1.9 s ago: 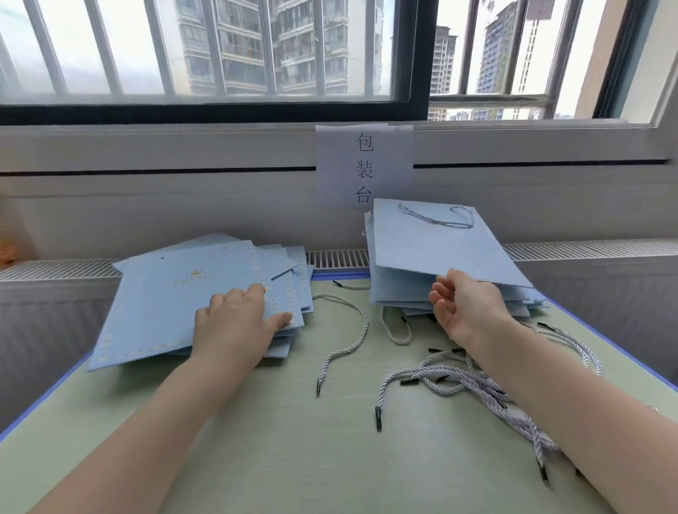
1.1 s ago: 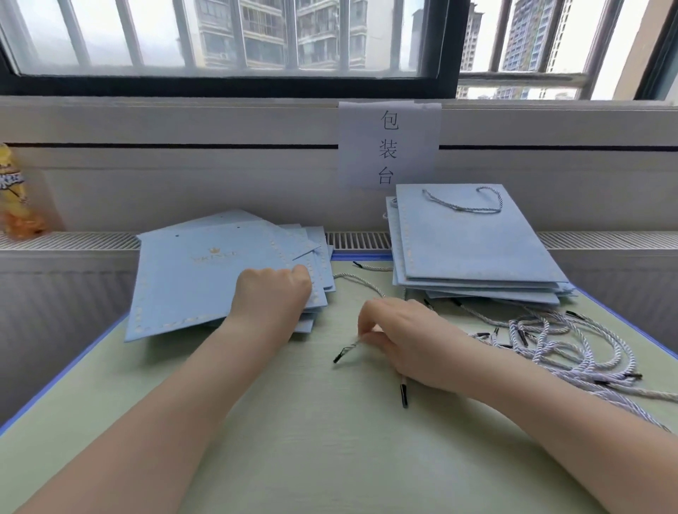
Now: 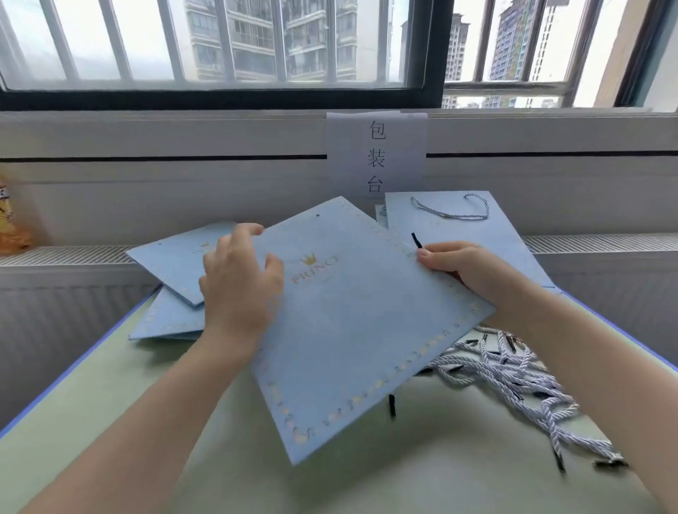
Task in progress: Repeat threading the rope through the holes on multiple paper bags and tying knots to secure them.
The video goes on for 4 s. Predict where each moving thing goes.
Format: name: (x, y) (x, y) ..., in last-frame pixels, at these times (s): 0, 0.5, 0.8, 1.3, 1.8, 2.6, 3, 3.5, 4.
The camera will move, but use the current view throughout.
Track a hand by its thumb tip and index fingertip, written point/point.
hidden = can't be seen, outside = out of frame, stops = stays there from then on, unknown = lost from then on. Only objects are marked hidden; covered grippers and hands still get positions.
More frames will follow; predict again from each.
light blue PRINCE paper bag: (355, 318) (360, 360) (375, 421) (387, 448) (379, 455) (383, 458) (383, 466) (378, 467) (400, 457)
white twisted rope with black tips: (426, 252) (470, 300) (465, 298) (377, 319) (383, 320) (383, 316) (376, 317) (353, 325) (397, 275)
left hand: (267, 251)/(257, 228) (253, 245)/(251, 269) (296, 273)/(282, 298) (354, 313)/(339, 313) (340, 326)/(318, 329) (324, 299)/(326, 329) (326, 296)/(318, 322) (329, 287)/(320, 330) (342, 328)/(312, 346)
right hand: (412, 259)/(395, 272) (422, 243)/(412, 262) (434, 212)/(410, 217) (373, 311)/(371, 317) (363, 309)/(366, 317) (354, 318)/(341, 316) (343, 326)/(341, 325) (345, 323)/(353, 319) (397, 244)/(394, 256)

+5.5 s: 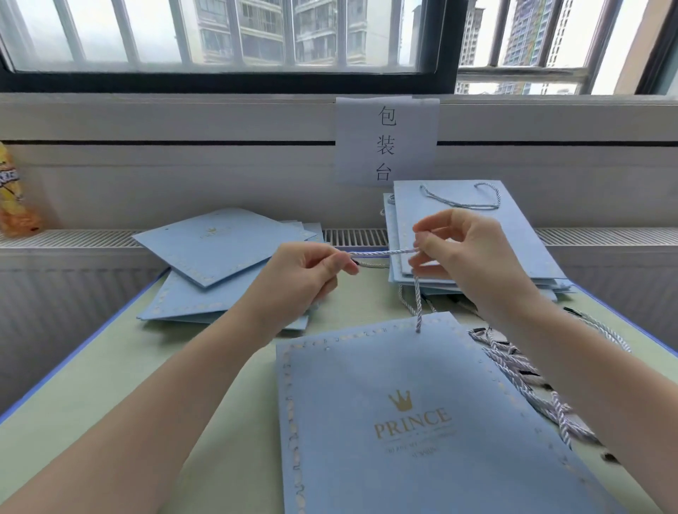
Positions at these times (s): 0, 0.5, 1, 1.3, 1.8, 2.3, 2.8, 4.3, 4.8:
light blue PRINCE paper bag: (424, 450) (424, 450) (422, 456) (425, 452) (426, 447) (425, 446) (430, 445) (401, 253) (384, 275)
white twisted rope with black tips: (403, 252) (366, 304) (365, 333) (363, 342) (366, 316) (366, 314) (354, 309) (398, 215) hidden
left hand: (344, 253)/(354, 276) (362, 292)/(360, 318) (325, 339)/(315, 336) (332, 318)/(318, 323) (338, 290)/(334, 308) (352, 269)/(342, 316) (356, 282)/(324, 311) (331, 239)/(312, 206) unknown
right hand: (418, 234)/(413, 235) (355, 292)/(354, 293) (337, 330)/(333, 331) (328, 340)/(330, 337) (336, 316)/(338, 317) (335, 309)/(337, 309) (353, 289)/(369, 294) (492, 179)/(458, 201) unknown

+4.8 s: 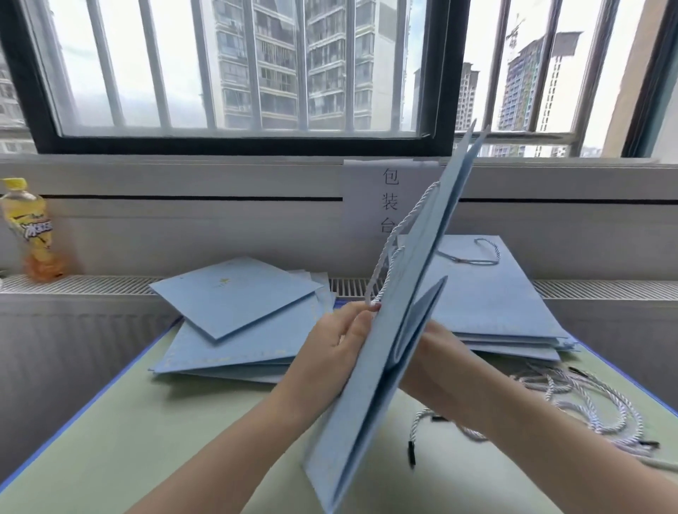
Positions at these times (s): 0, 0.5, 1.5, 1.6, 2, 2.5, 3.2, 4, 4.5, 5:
light blue PRINCE paper bag: (387, 336) (370, 358) (369, 441) (373, 445) (407, 478) (424, 491) (424, 491) (425, 494) (429, 504) (426, 508)
white twisted rope with black tips: hidden hidden (488, 401) (475, 389) (449, 329) (371, 353) (379, 349) (400, 366) (384, 378) (365, 379)

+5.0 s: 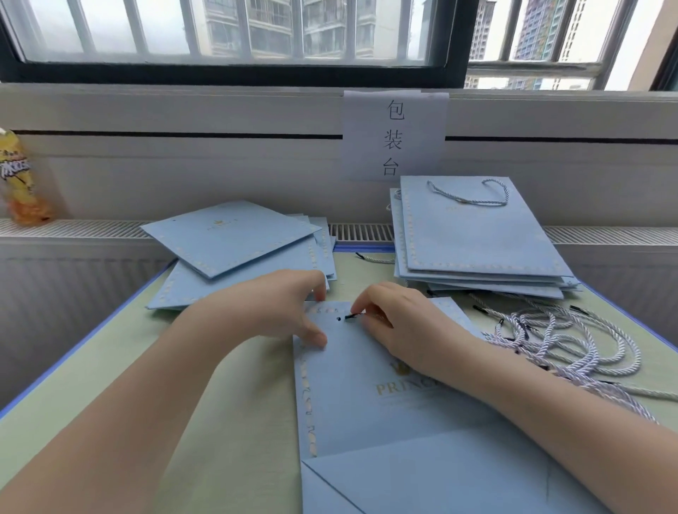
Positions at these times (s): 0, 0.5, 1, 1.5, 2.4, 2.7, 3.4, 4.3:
light blue PRINCE paper bag: (422, 429) (424, 418) (423, 416) (422, 418) (423, 424) (424, 430) (431, 451) (432, 451)
white twisted rope with black tips: (366, 315) (365, 284) (366, 282) (362, 281) (359, 290) (401, 244) (388, 266) (439, 314)
left hand: (330, 338)/(325, 298) (340, 258)/(343, 266) (343, 251)/(334, 264) (345, 239)/(321, 264) (347, 239)/(325, 276) (335, 266)/(295, 282) (393, 258)/(388, 236) (389, 313)/(385, 311)
right hand: (357, 310)/(348, 306) (380, 287)/(374, 294) (362, 265)/(360, 275) (346, 279)/(344, 276) (351, 293)/(350, 281) (403, 220)/(398, 227) (388, 237)/(382, 228) (417, 267)/(409, 266)

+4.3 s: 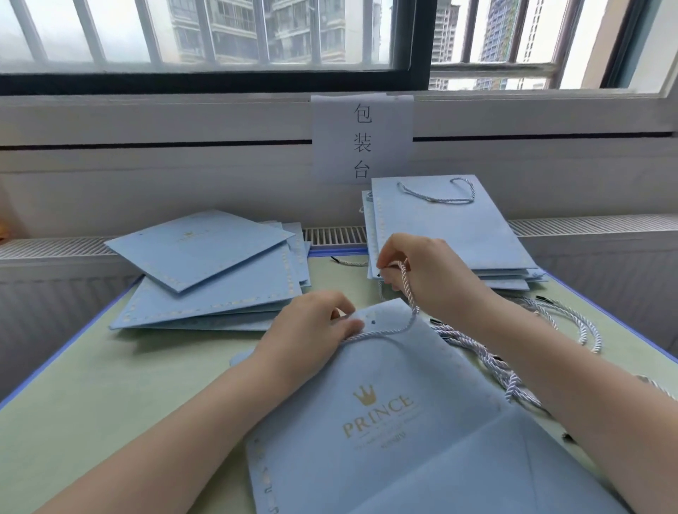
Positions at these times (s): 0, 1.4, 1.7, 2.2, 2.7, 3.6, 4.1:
light blue PRINCE paper bag: (408, 450) (390, 451) (391, 453) (390, 452) (391, 457) (378, 355) (356, 300)
white twisted rope with black tips: (411, 313) (367, 344) (368, 354) (357, 344) (357, 348) (366, 268) (357, 239)
left hand: (362, 315)/(359, 314) (315, 293)/(323, 308) (313, 289)/(330, 313) (313, 319)/(338, 324) (319, 319)/(330, 330) (288, 238)/(269, 263) (290, 235)/(287, 211)
right hand: (388, 268)/(380, 267) (325, 302)/(311, 301) (322, 301)/(320, 300) (339, 257)/(344, 294) (337, 263)/(345, 301) (367, 234)/(383, 197) (407, 207)/(404, 225)

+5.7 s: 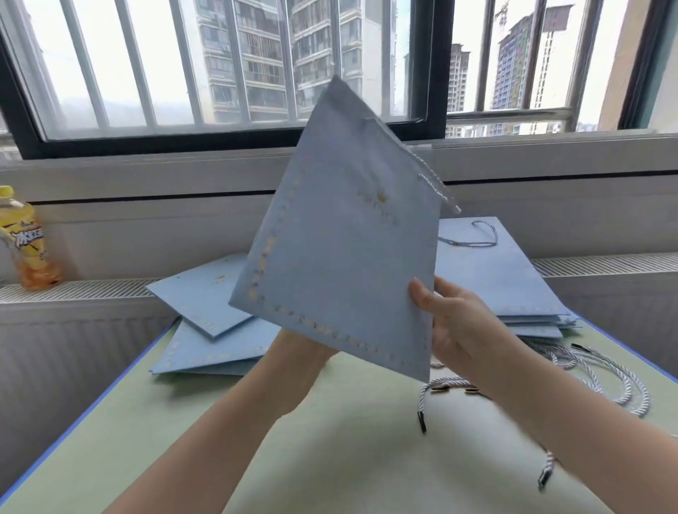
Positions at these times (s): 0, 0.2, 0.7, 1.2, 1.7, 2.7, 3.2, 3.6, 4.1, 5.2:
light blue PRINCE paper bag: (350, 238) (370, 255) (380, 251) (469, 240) (465, 270) stops
light blue PRINCE paper bag: (207, 289) (207, 289) (207, 289) (207, 289) (207, 289) (227, 297) (227, 296) (293, 288) (353, 315) (417, 462)
white twisted rope with black tips: (447, 201) (401, 229) (366, 221) (462, 223) (462, 256) stops
white twisted rope with black tips: (466, 383) (466, 383) (466, 383) (466, 383) (466, 383) (459, 378) (453, 374) (438, 360) (459, 364) (517, 388)
right hand: (405, 285)/(392, 276) (429, 273)/(420, 271) (373, 311)/(352, 294) (456, 274)/(453, 278) (432, 303)/(422, 328) (402, 316)/(378, 322) (394, 328)/(374, 336) (406, 286)/(384, 305) (434, 304)/(414, 302) (411, 304)/(402, 322)

